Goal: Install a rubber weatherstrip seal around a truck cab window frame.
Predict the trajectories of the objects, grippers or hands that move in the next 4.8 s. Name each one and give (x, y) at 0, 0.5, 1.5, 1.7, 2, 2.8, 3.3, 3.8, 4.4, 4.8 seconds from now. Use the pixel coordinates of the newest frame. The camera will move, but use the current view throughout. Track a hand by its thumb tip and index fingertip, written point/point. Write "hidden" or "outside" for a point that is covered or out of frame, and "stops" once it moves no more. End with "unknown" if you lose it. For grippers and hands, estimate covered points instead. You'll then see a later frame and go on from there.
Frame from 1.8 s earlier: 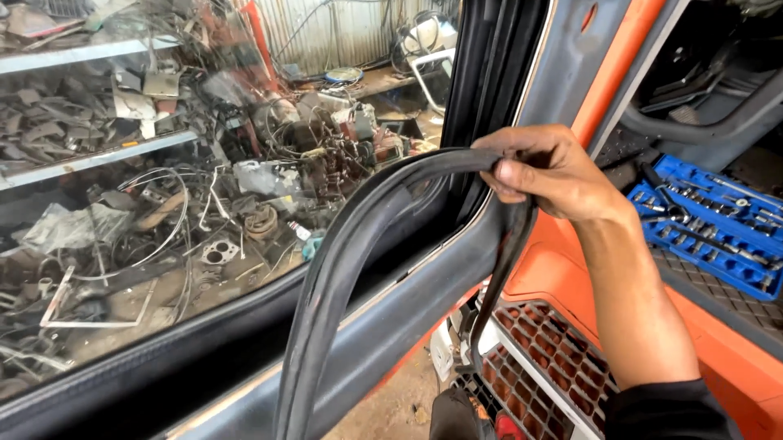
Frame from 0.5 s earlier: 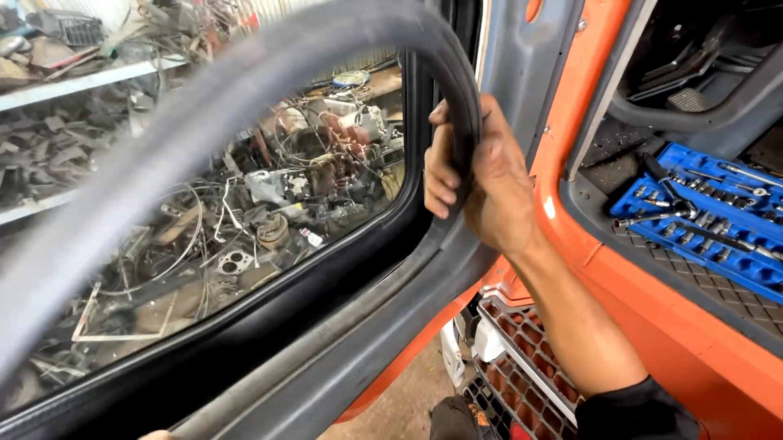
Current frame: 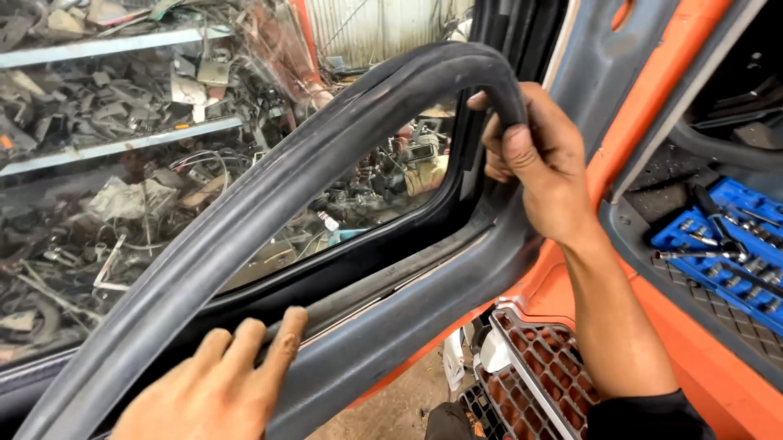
black rubber weatherstrip seal: (361, 110) (319, 102) (298, 153) (282, 149) (274, 141) (305, 143) (291, 147) (301, 157) (306, 164) (280, 203)
left hand: (277, 382)/(286, 308) (245, 416)/(272, 333) (333, 344)/(361, 285) (317, 324)/(356, 273) (309, 338)/(361, 281) (360, 330)/(368, 314) (379, 328)/(383, 302) (372, 323)/(384, 298) (378, 329)/(383, 311) (291, 410)/(330, 298)
right hand: (518, 130)/(483, 111) (493, 114)/(461, 101) (432, 137)/(409, 128) (417, 140)/(397, 130) (417, 138)/(392, 130) (441, 154)/(412, 148) (409, 159)/(401, 128) (447, 286)/(421, 268) (428, 297)/(415, 265) (418, 301)/(391, 270)

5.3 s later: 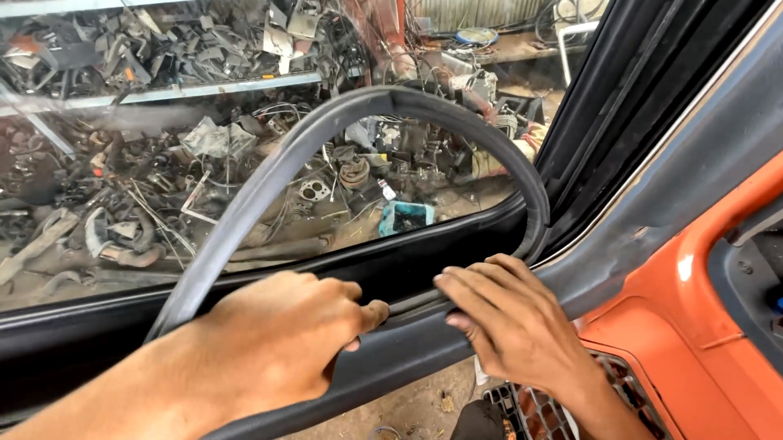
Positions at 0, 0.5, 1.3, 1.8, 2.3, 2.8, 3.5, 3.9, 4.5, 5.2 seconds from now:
black rubber weatherstrip seal: (312, 132) (299, 134) (295, 168) (279, 182) (267, 169) (250, 149) (489, 313) (515, 319) (415, 147) (459, 91)
left hand: (323, 351)/(371, 320) (338, 348)/(381, 300) (264, 371)/(330, 314) (261, 378)/(326, 307) unknown
right hand: (458, 314)/(437, 276) (424, 317)/(412, 281) (386, 362)/(378, 298) (395, 273)/(371, 242) (173, 251)/(115, 236) (359, 161)/(300, 103) (470, 46)/(429, 3) (497, 58)/(506, 29) (555, 170)/(559, 91) (578, 96)/(604, 31)

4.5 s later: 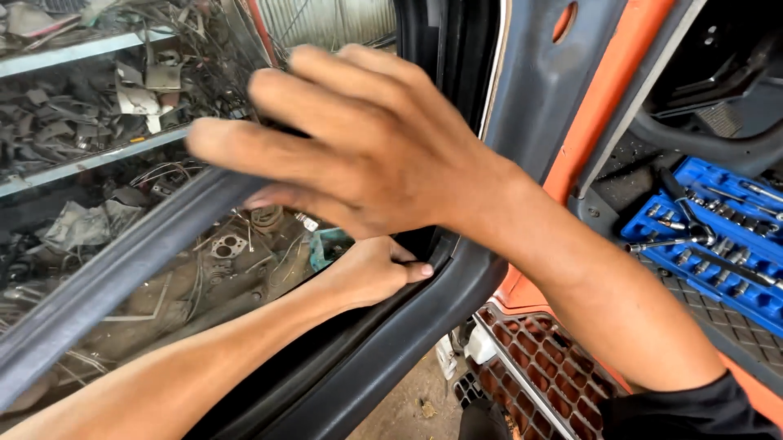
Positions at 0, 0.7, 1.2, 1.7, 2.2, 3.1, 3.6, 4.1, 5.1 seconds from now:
black rubber weatherstrip seal: (184, 214) (215, 142) (227, 220) (247, 241) (227, 214) (267, 245) (277, 219) (282, 201) (226, 178)
left hand: (428, 272)/(419, 265) (409, 281)/(393, 280) (413, 277)/(391, 284) (408, 258)/(389, 248) (316, 172)/(248, 81) (313, 179)/(287, 166) (322, 161)/(303, 147) (345, 135)/(343, 106) (291, 75)/(242, 23)
right hand: (273, 219)/(205, 155) (301, 128)/(259, 73) (311, 169)/(269, 135) (339, 175)/(309, 131) (350, 162)/(339, 105) (412, 222)/(512, 154) (407, 182)/(524, 104) (408, 162)/(533, 64) (396, 96)/outside

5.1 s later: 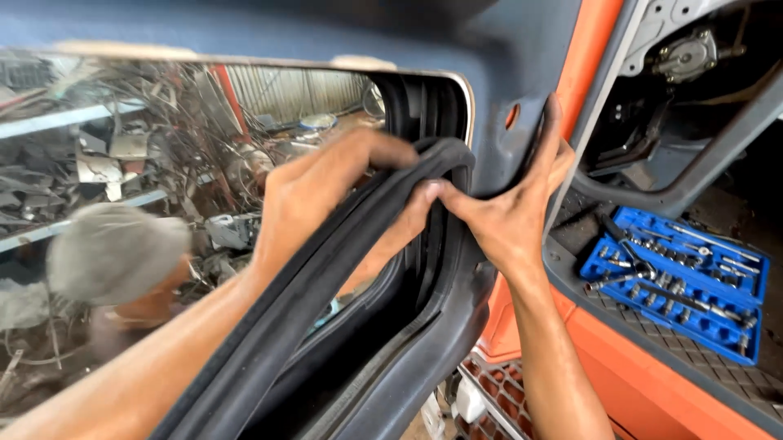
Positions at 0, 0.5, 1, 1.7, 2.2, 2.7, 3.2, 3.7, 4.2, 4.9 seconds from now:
black rubber weatherstrip seal: (324, 257) (276, 240) (274, 228) (289, 227) (324, 257) (274, 249) (302, 265) (424, 185) (487, 132) (420, 119)
left hand: (433, 188)/(409, 157) (398, 172)/(395, 152) (393, 136)/(386, 116) (353, 149)/(363, 116) (366, 191)/(368, 149) (356, 157)/(368, 134) (493, 354)/(474, 322) (415, 253)/(378, 215) (506, 180)/(489, 166) (381, 135)/(417, 151)
right hand: (438, 184)/(561, 105) (424, 182)/(542, 99) (406, 141)/(545, 8) (424, 137)/outside (404, 143)/outside (417, 134)/outside (434, 116)/outside (436, 110)/outside (478, 113)/(552, 31) (460, 107)/outside

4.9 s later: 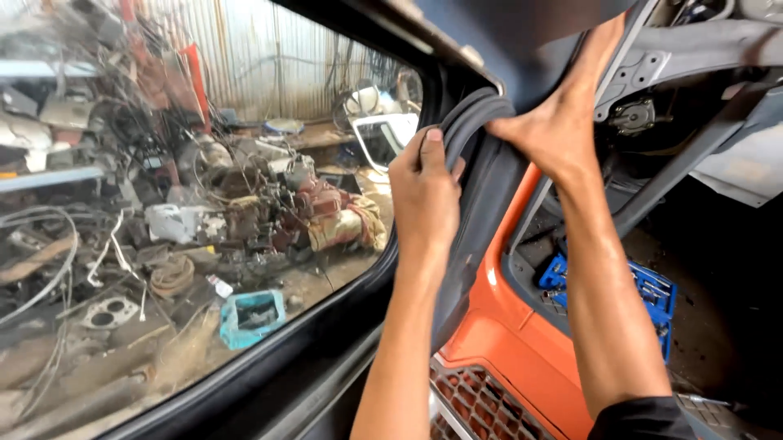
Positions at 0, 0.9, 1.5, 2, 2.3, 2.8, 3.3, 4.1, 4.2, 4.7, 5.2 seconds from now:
black rubber weatherstrip seal: (462, 122) (433, 246) (421, 226) (398, 256) (400, 250) (420, 235) (410, 251) (411, 237) (413, 230) (378, 290) (402, 282)
left hand: (433, 129)/(460, 148) (469, 85)/(490, 115) (495, 99)/(481, 144) (466, 118)/(475, 144) (462, 106)/(469, 142) (474, 84)/(484, 127) (489, 100)/(492, 142) (492, 83)/(484, 129) (496, 81)/(487, 129) (466, 124)/(448, 151) (482, 108)/(461, 155)
right hand: (491, 119)/(601, 4) (482, 93)/outside (477, 101)/outside (489, 125)/(597, 2) (489, 122)/(589, 6) (489, 111)/(591, 20) (487, 118)/(611, 11) (477, 118)/(599, 13) (478, 116)/(602, 10) (460, 114)/outside (454, 106)/outside

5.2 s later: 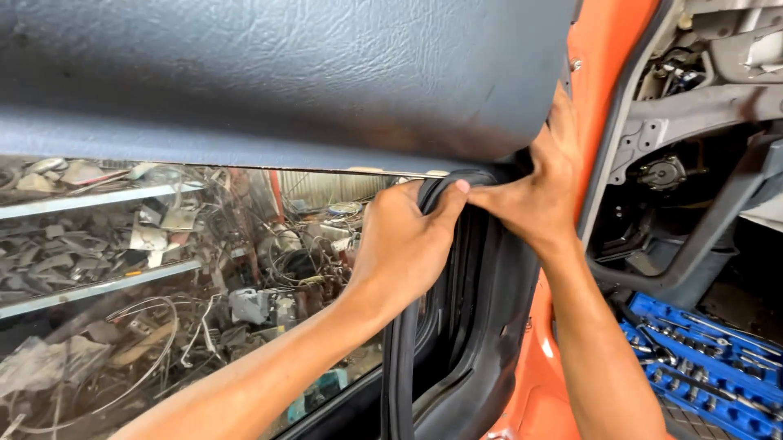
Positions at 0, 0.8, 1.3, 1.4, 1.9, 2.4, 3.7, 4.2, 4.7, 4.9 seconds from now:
black rubber weatherstrip seal: (399, 330) (429, 240) (431, 385) (442, 382) (426, 414) (414, 408) (354, 202) (347, 200) (301, 189) (310, 164)
left hand: (460, 185)/(449, 221) (485, 244)/(466, 254) (485, 184)/(464, 225) (490, 183)/(465, 219) (468, 209)/(443, 239) (499, 207)/(460, 219) (429, 210)/(396, 242) (418, 204)/(363, 194) (327, 204)/(227, 199) (317, 172)/(238, 150)
right hand: (446, 181)/(500, 101) (475, 189)/(551, 93) (483, 184)/(625, 80) (486, 190)/(649, 87) (483, 199)/(645, 107) (459, 192)/(598, 57) (466, 180)/(607, 55) (425, 188)/(556, 30) (406, 189)/(504, 54) (403, 187)/(503, 58)

